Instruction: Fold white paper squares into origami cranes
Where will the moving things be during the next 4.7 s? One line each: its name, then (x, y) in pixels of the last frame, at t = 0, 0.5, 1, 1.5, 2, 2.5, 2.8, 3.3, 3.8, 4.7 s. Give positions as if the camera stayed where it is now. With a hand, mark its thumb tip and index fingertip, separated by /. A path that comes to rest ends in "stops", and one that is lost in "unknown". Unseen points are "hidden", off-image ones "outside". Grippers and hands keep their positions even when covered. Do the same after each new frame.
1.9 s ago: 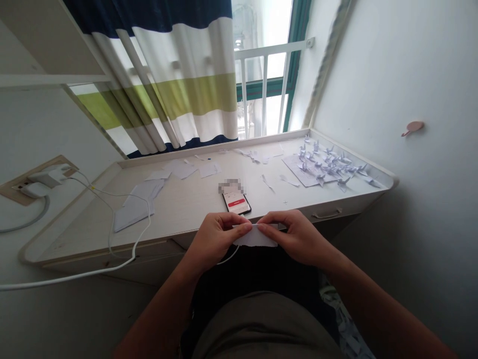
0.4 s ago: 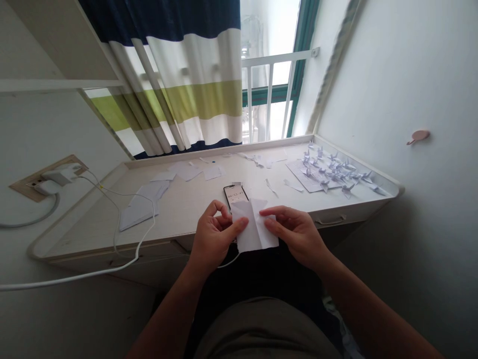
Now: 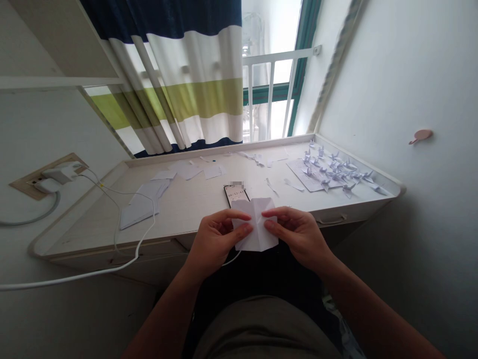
white origami paper square: (255, 224) (256, 222) (258, 221) (257, 223) (256, 224) (257, 232) (257, 236) (257, 229) (252, 221) (260, 233)
left hand: (254, 226)/(250, 219) (253, 222)/(249, 213) (257, 225)/(254, 212) (255, 227)/(253, 219) (252, 225)/(249, 225) (255, 227)/(254, 224) (254, 227)/(256, 226) (248, 221)/(248, 218) (240, 215)/(240, 214) (251, 226)/(250, 224)
right hand: (265, 223)/(261, 215) (267, 216)/(265, 203) (267, 223)/(265, 218) (262, 226)/(260, 221) (261, 224)/(259, 223) (260, 225)/(259, 224) (260, 226)/(258, 227) (266, 220)/(264, 216) (282, 208)/(280, 208) (272, 222)/(266, 226)

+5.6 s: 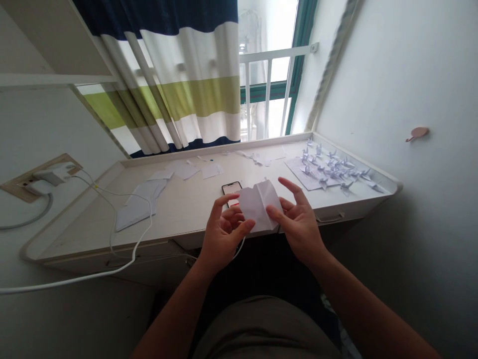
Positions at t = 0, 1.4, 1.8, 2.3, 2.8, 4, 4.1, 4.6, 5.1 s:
white origami paper square: (259, 207) (250, 197) (251, 204) (235, 208) (249, 212) stops
left hand: (254, 218)/(241, 194) (243, 195)/(243, 193) (249, 202)/(250, 198) (231, 208)/(231, 208) (239, 209)/(241, 208) (243, 211)/(243, 204) (243, 210)/(242, 204) (251, 210)/(247, 201) (248, 210)/(245, 203)
right hand: (269, 203)/(276, 178) (258, 192)/(257, 192) (255, 196)/(253, 201) (274, 193)/(275, 198) (263, 205)/(256, 208) (264, 207)/(260, 201) (263, 207)/(260, 200) (257, 208)/(257, 200) (254, 210)/(254, 202)

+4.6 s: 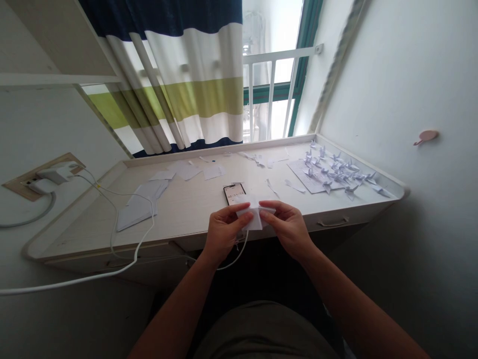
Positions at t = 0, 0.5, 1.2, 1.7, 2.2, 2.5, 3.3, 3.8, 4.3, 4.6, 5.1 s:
white origami paper square: (255, 214) (252, 213) (249, 216) (248, 215) (250, 215) (247, 212) (250, 214) (247, 209) (241, 199) stops
left hand: (253, 214)/(249, 204) (249, 214)/(247, 206) (249, 210)/(247, 210) (250, 210)/(247, 206) (249, 206)/(248, 211) (246, 201)/(246, 210) (254, 206)/(250, 209) (251, 209)/(246, 204) (241, 190)/(239, 192) stops
right hand: (259, 212)/(259, 203) (257, 213)/(256, 205) (254, 214)/(248, 208) (252, 213)/(249, 209) (251, 203)/(250, 208) (248, 200)/(249, 210) (247, 197)/(251, 208) (247, 198)/(248, 205) (250, 196)/(241, 190) (249, 195)/(240, 191) (249, 193)/(243, 191)

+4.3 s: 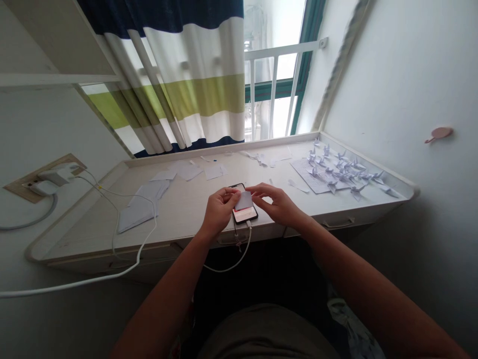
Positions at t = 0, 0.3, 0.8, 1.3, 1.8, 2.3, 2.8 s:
left hand: (244, 192)/(241, 194) (242, 189)/(239, 191) (244, 190)/(242, 190) (253, 197)/(244, 189) stops

